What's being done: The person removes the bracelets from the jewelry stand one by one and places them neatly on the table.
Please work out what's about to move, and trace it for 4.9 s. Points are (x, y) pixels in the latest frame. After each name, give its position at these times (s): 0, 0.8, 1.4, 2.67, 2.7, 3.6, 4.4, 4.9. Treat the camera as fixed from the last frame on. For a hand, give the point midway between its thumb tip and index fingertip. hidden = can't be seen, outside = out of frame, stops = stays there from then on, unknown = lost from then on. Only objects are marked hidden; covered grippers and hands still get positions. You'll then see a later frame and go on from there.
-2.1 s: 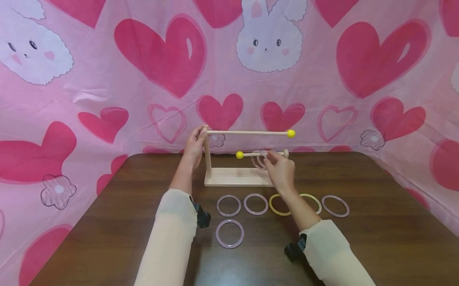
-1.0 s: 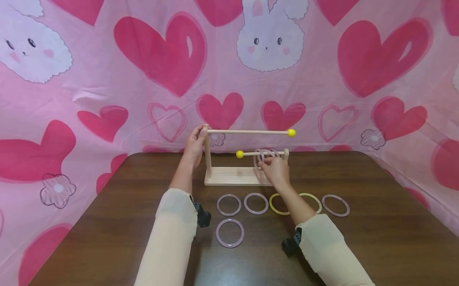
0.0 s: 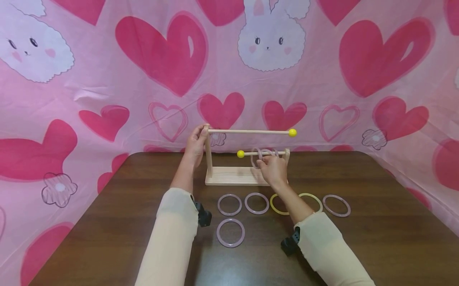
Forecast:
pale mauve bangle: (257, 159) (252, 158) (249, 158) (244, 157) (244, 157) (243, 159) (244, 164) (247, 168)

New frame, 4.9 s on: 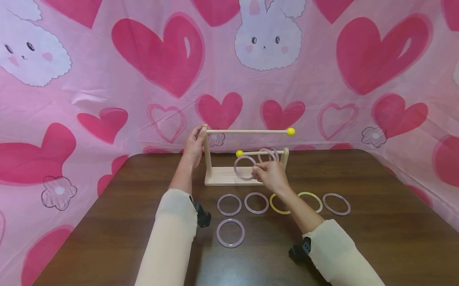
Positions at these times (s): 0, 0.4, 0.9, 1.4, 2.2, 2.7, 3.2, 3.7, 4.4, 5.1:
pale mauve bangle: (245, 168) (246, 173) (247, 179) (251, 190) (258, 204) (262, 216) (265, 226) (266, 231) (264, 232) (261, 230)
right hand: (253, 168) (254, 173) (255, 179) (258, 185) (262, 195) (262, 207) (264, 216) (263, 223) (265, 221) (265, 219)

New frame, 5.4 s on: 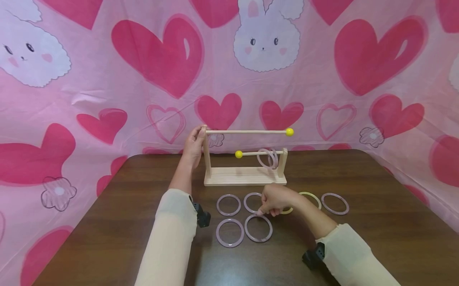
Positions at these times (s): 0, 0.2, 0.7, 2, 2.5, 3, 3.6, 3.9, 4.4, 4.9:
right hand: (265, 216) (264, 213) (261, 192) (273, 170) (273, 165) (272, 159) (272, 158) (271, 158) (268, 158) (267, 157)

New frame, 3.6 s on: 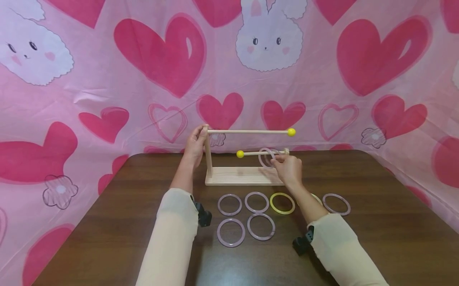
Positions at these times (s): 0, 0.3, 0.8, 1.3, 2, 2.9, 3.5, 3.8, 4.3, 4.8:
light lavender bangle: (268, 158) (266, 157) (263, 157) (262, 157) (258, 157) (253, 157) (245, 156) (238, 158) (235, 160) (240, 161)
right hand: (273, 158) (273, 158) (269, 157) (268, 157) (264, 156) (257, 156) (251, 155) (248, 155) (246, 159) (250, 162)

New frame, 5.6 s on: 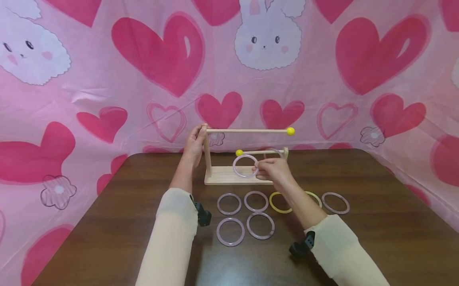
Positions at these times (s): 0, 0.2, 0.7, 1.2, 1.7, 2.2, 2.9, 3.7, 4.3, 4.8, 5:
light lavender bangle: (245, 166) (247, 168) (252, 177) (259, 182) (267, 187) (276, 189) (285, 200) (292, 221) (292, 228) stops
right hand: (257, 165) (258, 166) (263, 174) (269, 181) (277, 184) (288, 186) (296, 196) (302, 216) (302, 223) stops

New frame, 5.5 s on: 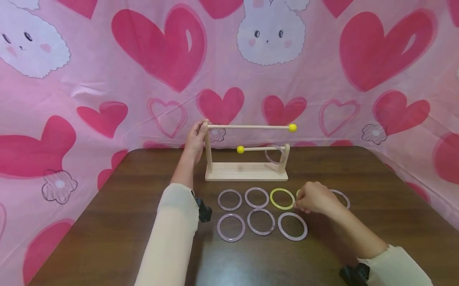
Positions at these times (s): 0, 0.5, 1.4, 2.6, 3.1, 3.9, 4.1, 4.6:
translucent dusty pink bangle: (274, 154) (274, 154) (274, 154) (274, 154) (273, 155) (269, 154) (267, 154) (264, 154)
right hand: (298, 209) (292, 187) (287, 156) (281, 155) (280, 155) (276, 154) (274, 153) (270, 153)

